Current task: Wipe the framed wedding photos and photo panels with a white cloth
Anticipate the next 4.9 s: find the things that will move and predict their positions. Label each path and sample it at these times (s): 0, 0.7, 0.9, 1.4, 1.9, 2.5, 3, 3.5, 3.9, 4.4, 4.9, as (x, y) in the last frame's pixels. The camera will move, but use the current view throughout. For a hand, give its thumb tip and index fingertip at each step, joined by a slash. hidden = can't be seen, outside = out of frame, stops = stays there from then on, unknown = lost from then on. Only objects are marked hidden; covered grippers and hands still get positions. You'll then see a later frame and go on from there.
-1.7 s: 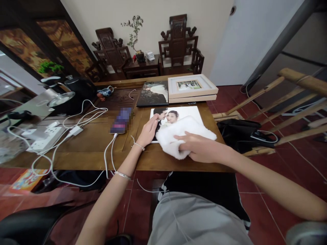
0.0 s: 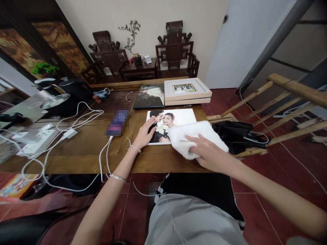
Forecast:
white folded cloth: (197, 139) (187, 110) (192, 123) (193, 138) (178, 108) (185, 136) (179, 122) (173, 108) (178, 137) (177, 121) (167, 124)
left hand: (156, 127)/(159, 120) (156, 127)/(159, 120) (156, 127)/(159, 120) (156, 127)/(159, 120) (156, 127)/(159, 120) (156, 127)/(159, 120) (155, 126)/(157, 118) (155, 127)/(157, 118) (153, 127)/(157, 118) (154, 126)/(157, 118) (145, 122)/(150, 112)
right hand: (202, 155)/(189, 156) (188, 115)/(179, 117) (195, 135)/(182, 136) (194, 152)/(181, 152) (175, 114)/(169, 115) (184, 151)/(172, 151) (176, 134)/(166, 133) (168, 115)/(162, 116) (175, 152)/(164, 152) (174, 133)/(166, 132) (165, 139)/(156, 141)

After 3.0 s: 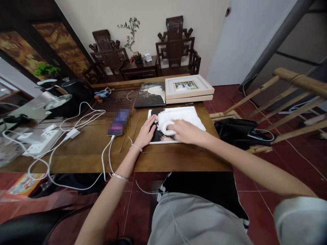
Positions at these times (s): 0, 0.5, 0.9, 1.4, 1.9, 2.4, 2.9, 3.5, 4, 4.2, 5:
white folded cloth: (180, 120) (174, 106) (180, 135) (178, 120) (168, 123) (196, 128) (164, 108) (195, 108) (202, 144) (199, 128) (195, 118)
left hand: (156, 125)/(158, 116) (156, 126)/(158, 117) (154, 126)/(158, 117) (155, 125)/(158, 117) (146, 121)/(151, 110) (157, 126)/(158, 117) stops
right hand: (178, 132)/(168, 132) (169, 113)/(163, 114) (177, 151)/(166, 150) (176, 131)/(167, 131) (166, 137)/(158, 140) (202, 143)/(189, 145) (159, 115)/(153, 115) (194, 117)/(184, 114) (209, 164)/(197, 168) (204, 143)/(191, 143) (198, 130)/(186, 130)

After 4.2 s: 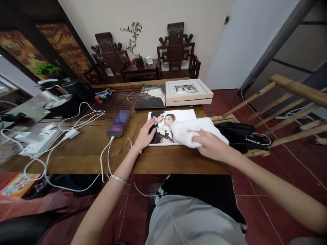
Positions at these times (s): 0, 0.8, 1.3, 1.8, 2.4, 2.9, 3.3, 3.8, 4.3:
white folded cloth: (198, 131) (194, 121) (197, 138) (180, 108) (184, 130) (182, 134) (174, 110) (177, 122) (181, 143)
right hand: (202, 146)/(190, 145) (197, 133)/(185, 133) (200, 154)/(185, 154) (176, 113)/(172, 115) (184, 144)/(173, 144) (179, 147)/(168, 146) (170, 119)/(164, 119) (170, 133)/(163, 131) (178, 159)/(167, 158)

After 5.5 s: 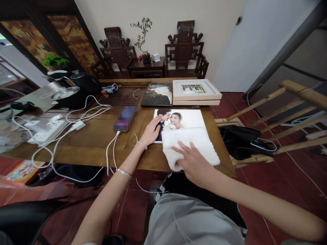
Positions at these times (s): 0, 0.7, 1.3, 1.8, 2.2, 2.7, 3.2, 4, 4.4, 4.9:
white folded cloth: (189, 146) (182, 114) (186, 133) (175, 110) (173, 110) (201, 113) (206, 146) (197, 109) (204, 132) (195, 130)
right hand: (188, 165)/(177, 164) (177, 124)/(167, 122) (192, 148)/(181, 151) (171, 117)/(164, 117) (169, 115)/(165, 117) (201, 123)/(191, 122) (210, 165)/(198, 167) (196, 112)/(189, 113) (207, 148)/(194, 148) (194, 144)/(183, 143)

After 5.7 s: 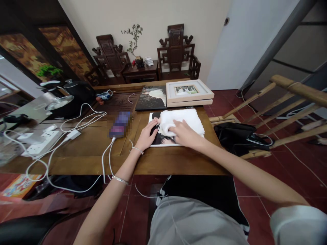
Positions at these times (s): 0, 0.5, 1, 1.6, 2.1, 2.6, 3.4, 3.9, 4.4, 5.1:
white folded cloth: (181, 122) (185, 138) (175, 110) (185, 145) (178, 121) (169, 121) (191, 122) (161, 112) (193, 110) (205, 150)
left hand: (158, 129)/(160, 122) (157, 129)/(160, 122) (158, 129)/(161, 122) (157, 129)/(160, 121) (156, 128)/(160, 121) (149, 125)/(151, 113) (159, 130)/(162, 122) stops
right hand: (178, 135)/(169, 133) (184, 154)/(171, 151) (170, 118)/(165, 117) (185, 163)/(171, 163) (176, 131)/(167, 131) (165, 137)/(157, 135) (192, 135)/(182, 134) (156, 118)/(151, 120) (191, 116)/(184, 116) (211, 170)/(199, 174)

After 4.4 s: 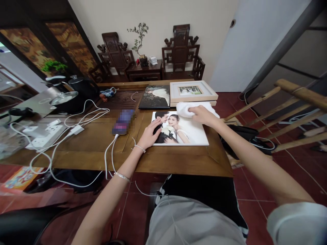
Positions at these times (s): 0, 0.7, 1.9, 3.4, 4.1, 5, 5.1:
white folded cloth: (197, 110) (208, 151) (200, 126) (187, 121) (185, 125) (183, 129) (185, 136)
right hand: (195, 117)/(187, 116) (213, 171)/(201, 174) (204, 137)/(193, 139) (185, 132)/(177, 133) (184, 136)/(176, 136) (179, 140)/(170, 140) (181, 150)/(171, 149)

